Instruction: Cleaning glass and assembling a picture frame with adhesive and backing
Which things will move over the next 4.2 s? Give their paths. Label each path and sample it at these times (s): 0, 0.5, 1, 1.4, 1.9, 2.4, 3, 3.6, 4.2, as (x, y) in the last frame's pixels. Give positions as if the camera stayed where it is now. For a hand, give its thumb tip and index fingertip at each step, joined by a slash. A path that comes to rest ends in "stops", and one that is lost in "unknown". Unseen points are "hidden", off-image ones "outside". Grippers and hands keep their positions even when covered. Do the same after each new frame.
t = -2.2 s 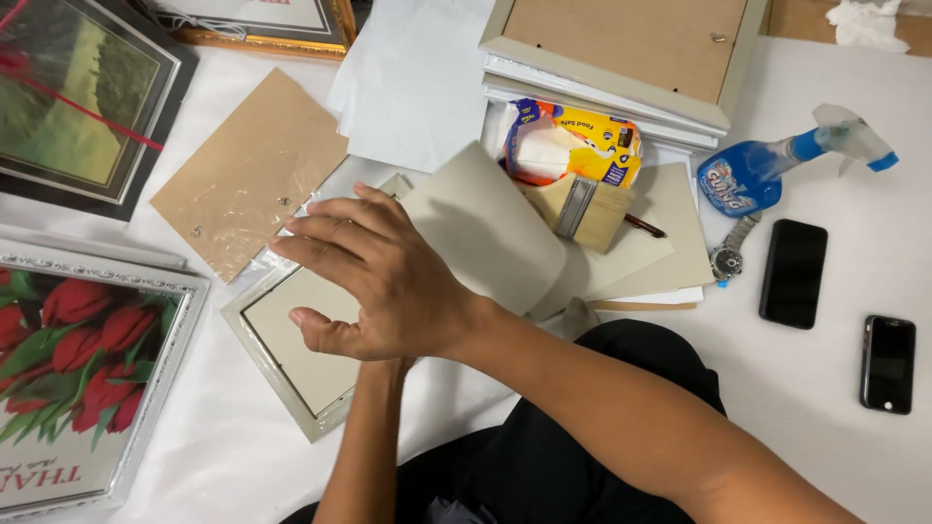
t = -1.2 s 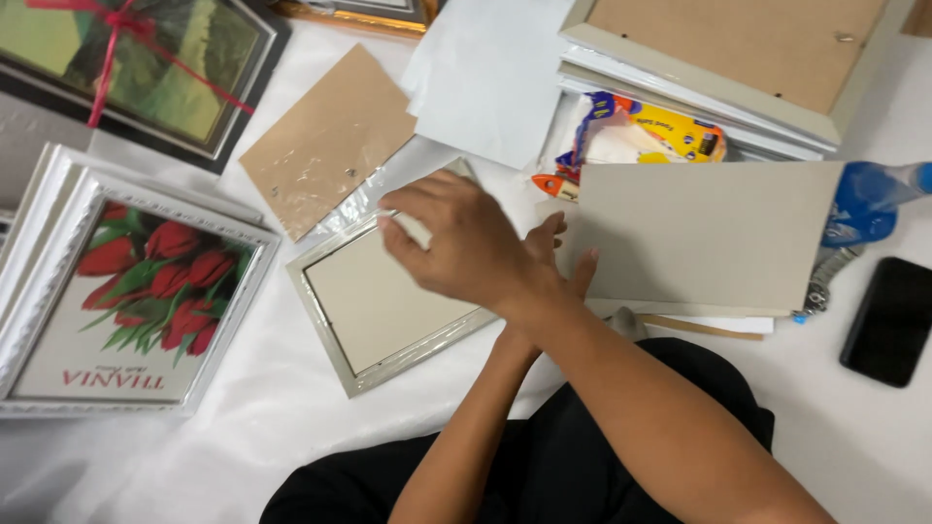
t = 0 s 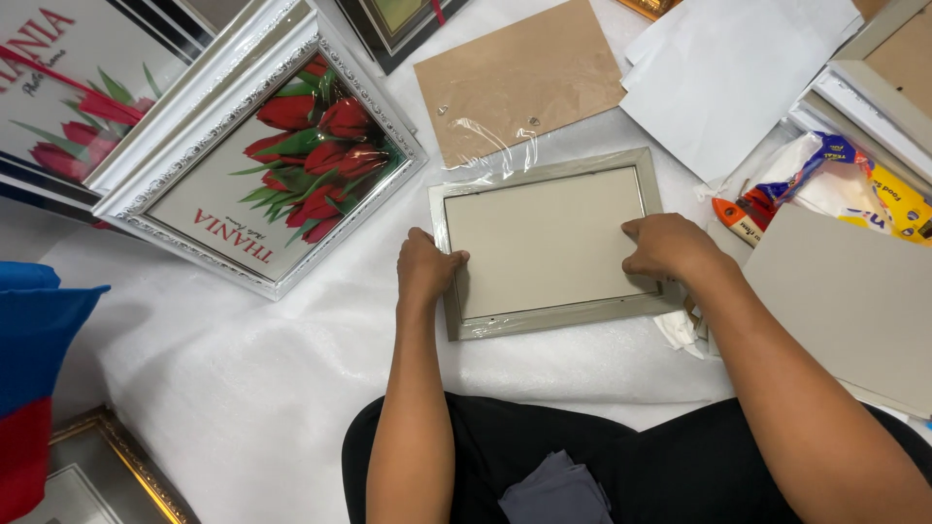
grey picture frame: (550, 243) (549, 243) (539, 248) (539, 248) (557, 242) (557, 234) (550, 237) (550, 231) (549, 220)
clear plastic film: (502, 148) (502, 148) (502, 148) (505, 129) (531, 230) (534, 222) (541, 226) (543, 218) (542, 208)
left hand: (463, 255)/(433, 247) (465, 220)/(427, 209) (462, 114)/(458, 84) (466, 101)/(464, 100) (493, 285)/(498, 278) (486, 292)/(493, 289) stops
right hand: (633, 267)/(628, 234) (593, 290)/(590, 252) (588, 296)/(581, 265) (599, 290)/(583, 264) (642, 223)/(657, 186) (628, 237)/(646, 197) (642, 284)/(626, 264) (639, 292)/(624, 277) (639, 273)/(626, 280)

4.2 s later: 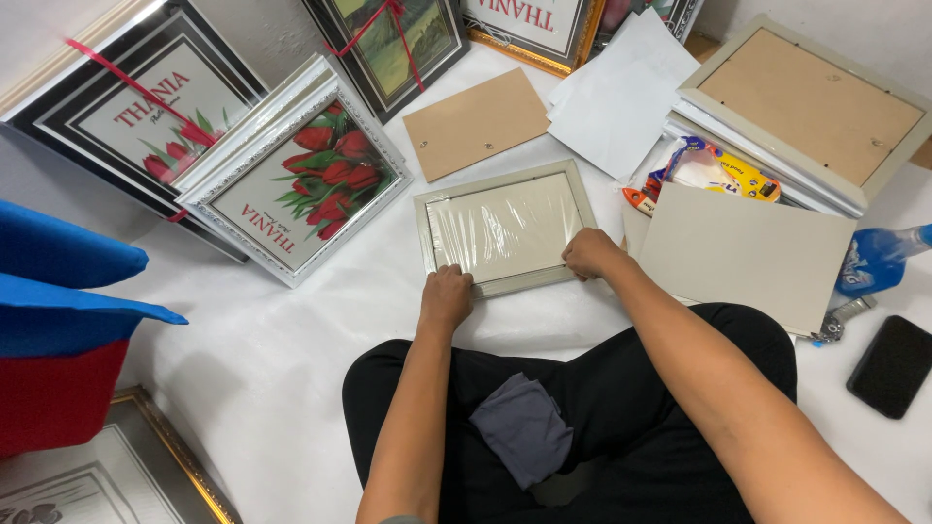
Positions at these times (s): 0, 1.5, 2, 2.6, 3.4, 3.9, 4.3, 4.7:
clear plastic film: (504, 230) (464, 235) (458, 235) (453, 238) (481, 232) (494, 237) (495, 230) (497, 228)
left hand: (464, 289)/(466, 285) (498, 308)/(481, 255) (496, 306)/(476, 274) (493, 309)/(477, 259) (483, 300)/(476, 278) (468, 293)/(468, 285) (479, 305)/(475, 281) (482, 307)/(474, 275)
right hand: (578, 263)/(570, 271) (479, 234)/(471, 211) (444, 237)/(444, 212) (503, 232)/(518, 204) (555, 298)/(546, 261) (560, 280)/(554, 266) (553, 282)/(549, 261) (554, 285)/(551, 268)

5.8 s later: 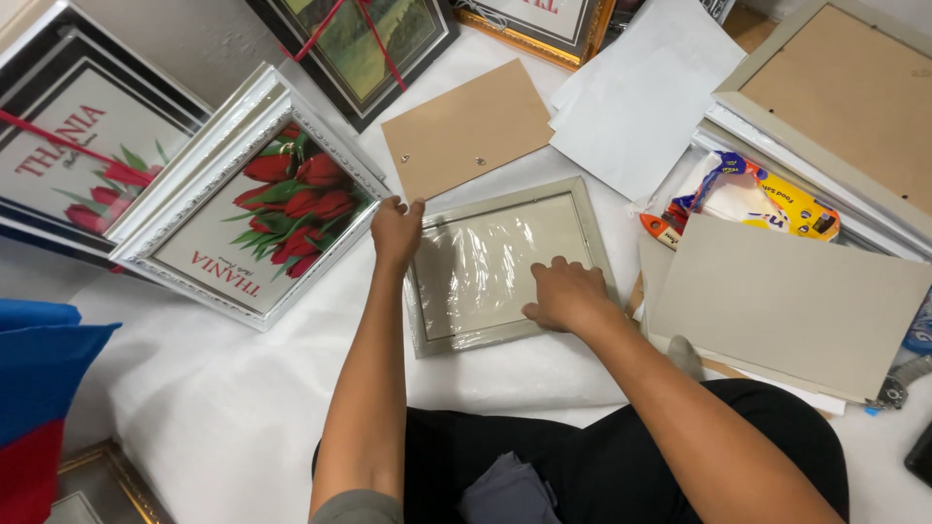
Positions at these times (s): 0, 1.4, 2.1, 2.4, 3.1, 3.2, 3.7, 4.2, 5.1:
brown backing board: (467, 131) (511, 221) (512, 244) (512, 252) (512, 271) (511, 270) (513, 269) stops
left hand: (420, 202)/(398, 202) (411, 261)/(412, 255) (419, 278)/(418, 280) (419, 284)/(420, 285) (421, 299)/(421, 301) (423, 301)/(422, 302) (426, 305)/(425, 305) stops
right hand: (532, 309)/(540, 275) (571, 218)/(591, 199) (583, 247)/(605, 194) (584, 254)/(603, 217) (586, 270)/(603, 230) (585, 268)/(603, 233) (584, 267)/(604, 234) (585, 271)/(602, 238) (573, 271)/(608, 244)

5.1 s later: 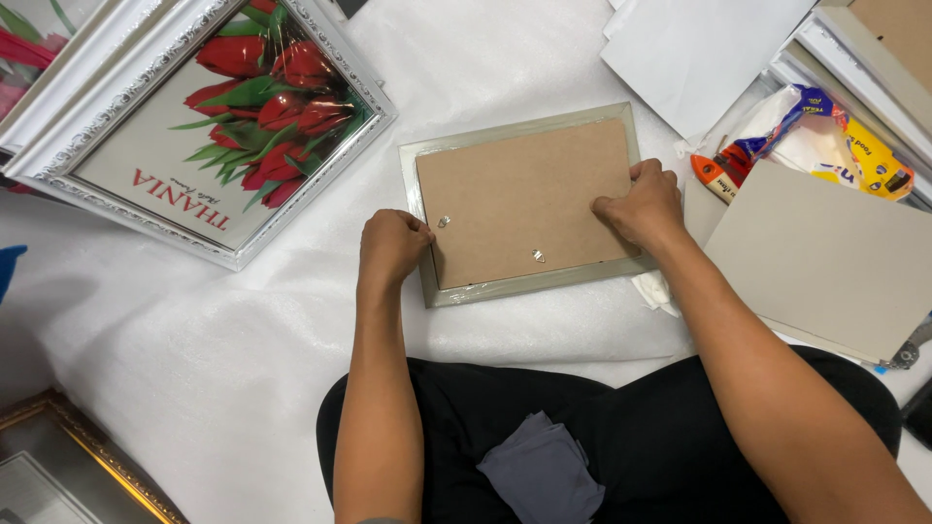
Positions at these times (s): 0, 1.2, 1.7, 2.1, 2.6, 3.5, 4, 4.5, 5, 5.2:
brown backing board: (527, 204) (613, 102) (552, 174) (532, 182) (529, 156) (527, 191) (528, 200) (529, 203) (522, 205) (522, 206)
left hand: (424, 238)/(423, 239) (434, 213)/(382, 211) (420, 228)/(401, 225) (415, 178)/(411, 190) (422, 170)/(430, 179) (427, 190)/(399, 138) (425, 199)/(409, 159) (424, 205)/(411, 152) (424, 199)/(414, 158) (429, 203)/(407, 159)
right hand: (595, 208)/(633, 178) (730, 94)/(725, 101) (656, 135)/(658, 139) (633, 143)/(636, 139) (626, 154)/(684, 57) (614, 182)/(652, 108) (611, 187)/(648, 108) (606, 189)/(629, 106) (601, 206)/(616, 144) (593, 212)/(621, 145)

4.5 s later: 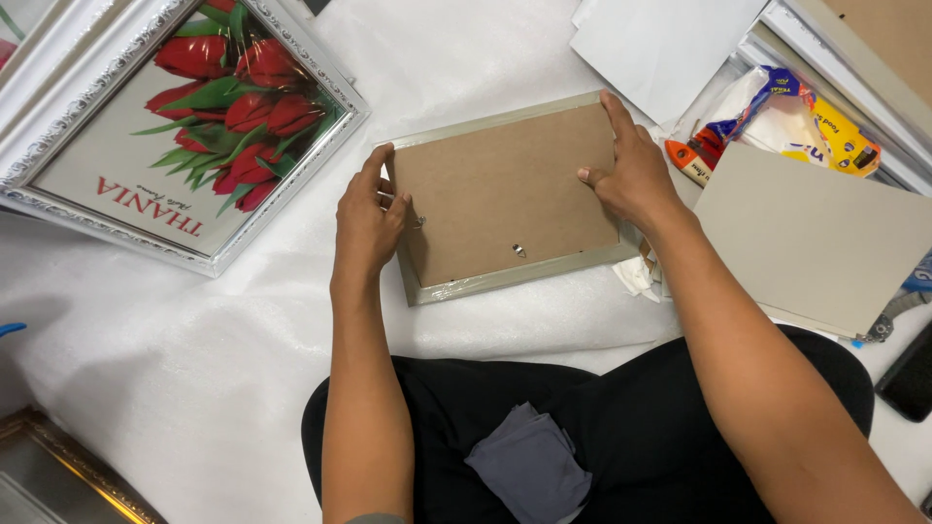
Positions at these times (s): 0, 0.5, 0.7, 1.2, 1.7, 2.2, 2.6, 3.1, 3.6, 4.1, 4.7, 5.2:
brown backing board: (510, 194) (505, 197) (504, 198) (506, 198) (511, 200) (511, 198) (513, 199) (511, 200) (510, 200) (506, 198) (622, 56) (615, 53)
left hand: (404, 199)/(388, 146) (406, 194)/(393, 152) (410, 198)/(386, 154) (401, 202)/(396, 175) (406, 208)/(400, 175) (408, 210)/(400, 173) (405, 214)/(400, 178) (406, 218)/(393, 175) (409, 191)/(401, 181) (396, 170)/(401, 161) (519, 230)/(501, 180) (536, 294)/(546, 238)
right hand: (587, 177)/(606, 92) (583, 194)/(596, 131) (575, 201)/(601, 133) (574, 206)/(607, 149) (575, 207)/(610, 150) (576, 208)/(612, 151) (578, 206)/(612, 152) (576, 205)/(612, 152) (582, 196)/(612, 154) (588, 180)/(624, 141) (746, 44)/(742, 42) (742, 38)/(742, 36)

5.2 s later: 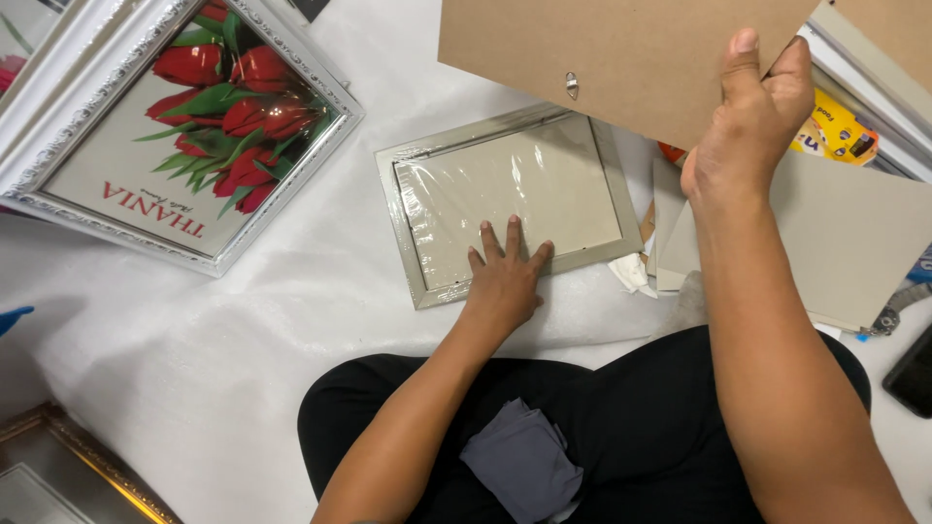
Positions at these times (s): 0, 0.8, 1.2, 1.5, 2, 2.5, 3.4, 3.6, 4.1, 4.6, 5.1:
brown backing board: (612, 55) (505, 145) (491, 174) (501, 200) (512, 208) (511, 207) (510, 204) (514, 211) (510, 207) (500, 174) (572, 106)
left hand: (537, 298)/(546, 241) (395, 182)/(401, 182) (389, 186)/(389, 179) (404, 213)/(394, 202) (413, 226)/(396, 213) (403, 227)/(402, 221) (395, 220)/(390, 206) (398, 227)/(390, 216) (407, 221)/(396, 216) (377, 177)/(388, 169) (364, 165)/(357, 174)
right hand: (745, 38)/(745, 35) (606, 124)/(611, 111) (601, 173)/(602, 139) (612, 191)/(608, 169) (616, 194)/(617, 178) (616, 192)/(614, 181) (619, 186)/(625, 174) (614, 188)/(625, 177) (610, 196)/(618, 186) (597, 141)/(639, 83) (705, 51)/(713, 31)

